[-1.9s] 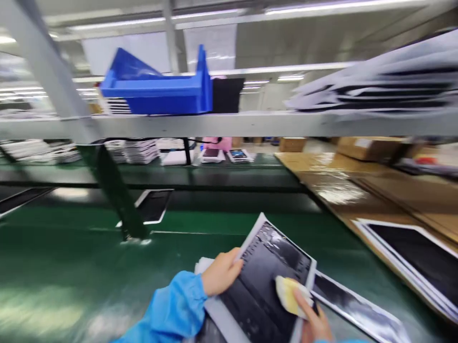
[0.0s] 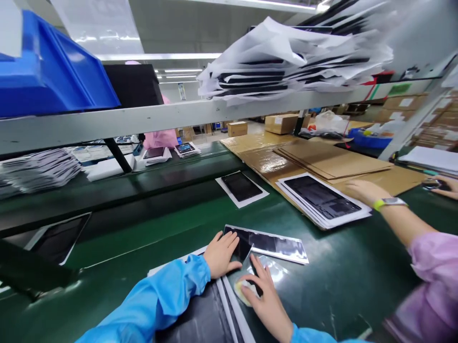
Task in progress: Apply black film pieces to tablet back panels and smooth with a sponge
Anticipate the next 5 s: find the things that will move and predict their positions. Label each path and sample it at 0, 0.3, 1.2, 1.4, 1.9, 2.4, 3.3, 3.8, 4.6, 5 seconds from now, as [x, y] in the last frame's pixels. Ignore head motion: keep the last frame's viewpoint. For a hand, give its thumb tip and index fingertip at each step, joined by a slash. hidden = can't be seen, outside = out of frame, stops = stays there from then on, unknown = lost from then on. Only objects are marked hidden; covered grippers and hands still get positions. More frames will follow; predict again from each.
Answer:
yellow and white sponge: [245, 291] [244, 299] [272, 303] [222, 318] [214, 316] [219, 266] [207, 265] [205, 266] stops
small black film piece: [242, 251] [253, 265] [220, 298] [207, 295] [193, 300] [185, 267] [187, 275] stops
left hand: [242, 267]/[240, 240] [245, 277]/[251, 260] [201, 294]/[214, 287] [187, 310]/[204, 297] [180, 295]/[187, 292] [169, 265]/[173, 268] [174, 270]/[179, 271] [174, 272]/[179, 272] [174, 271]/[179, 272] [175, 275]/[179, 272]
right hand: [243, 286]/[240, 284] [237, 295]/[233, 296] [263, 289]/[253, 285] [220, 304]/[216, 307] [211, 313]/[199, 320] [212, 264]/[211, 264] [203, 262]/[205, 257] [202, 262]/[203, 258] [201, 264]/[201, 259] [200, 265]/[200, 261]

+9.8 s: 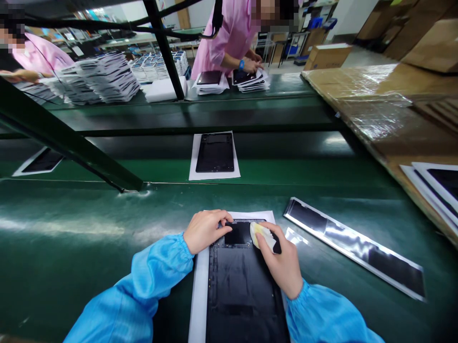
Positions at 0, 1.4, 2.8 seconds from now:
black tablet back panel on white sheet: [245, 282] [245, 282] [243, 264]
yellow and white sponge: [263, 236] [261, 236] [294, 234]
left hand: [228, 227]/[230, 223] [220, 244]/[229, 238] [240, 217]/[238, 215]
right hand: [261, 234]/[259, 226] [256, 231]/[255, 221] [292, 233]/[292, 223]

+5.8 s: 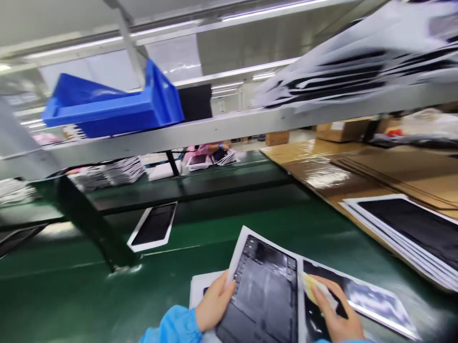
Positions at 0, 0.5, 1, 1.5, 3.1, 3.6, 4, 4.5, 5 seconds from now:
black tablet back panel on white sheet: [263, 291] [309, 180] [315, 192] hidden [303, 212] stops
yellow and white sponge: [318, 291] [298, 296] [290, 295] [290, 299] hidden hidden hidden outside outside
long clear backing strip with black film pieces: [358, 297] [358, 297] [358, 297] [358, 297] [358, 297] [358, 297] [334, 286] [338, 294] [336, 292]
left hand: [237, 279]/[241, 269] [276, 178]/[277, 175] [299, 193]/[293, 191] unknown
right hand: [312, 285]/[309, 280] [296, 288]/[288, 283] [290, 290]/[283, 286] [284, 291]/[278, 287] unknown

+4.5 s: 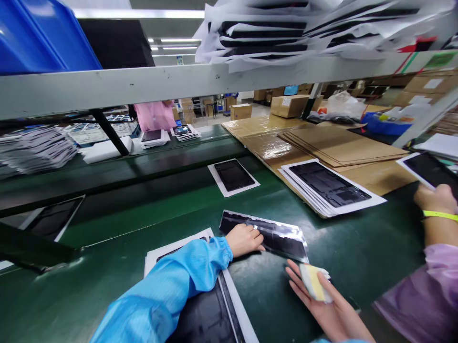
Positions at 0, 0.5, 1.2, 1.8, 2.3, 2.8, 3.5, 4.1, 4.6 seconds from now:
yellow and white sponge: [316, 283] [306, 261] [275, 253] [281, 274] [239, 258] [207, 246] [205, 248] [203, 250] [203, 252]
small black film piece: hidden hidden [257, 244] [232, 257] [183, 257] stops
left hand: [266, 244]/[257, 239] [254, 233]/[255, 234] [247, 249]/[250, 245] [216, 249]/[218, 252] [170, 254]/[170, 257] [173, 255]/[174, 255] stops
right hand: [316, 272]/[303, 264] [304, 250]/[298, 247] [275, 244]/[269, 242] [274, 265]/[272, 272] unknown

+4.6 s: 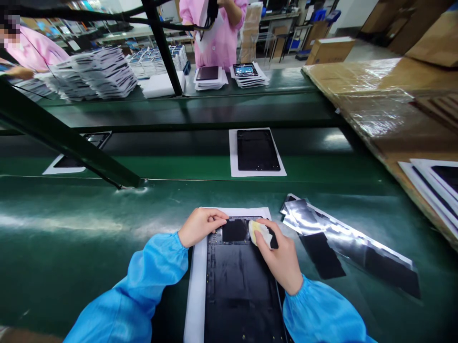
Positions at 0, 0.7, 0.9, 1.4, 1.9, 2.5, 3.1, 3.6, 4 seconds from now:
yellow and white sponge: [261, 234] [260, 234] [260, 234] [260, 234] [260, 234] [260, 233] [252, 229] [261, 230] [258, 239]
left hand: [225, 221]/[227, 221] [224, 224]/[227, 221] [224, 225]/[227, 221] [224, 224]/[227, 222] [227, 226]/[227, 222] [225, 244]/[229, 230] [220, 248]/[227, 239] [220, 246]/[227, 238] [220, 244]/[228, 238]
right hand: [259, 232]/[257, 225] [258, 232]/[256, 225] [258, 232]/[256, 225] [258, 231]/[256, 224] [258, 231]/[256, 225] [258, 232]/[256, 225] [248, 226]/[246, 219] [258, 228]/[256, 222] [260, 235]/[257, 227]

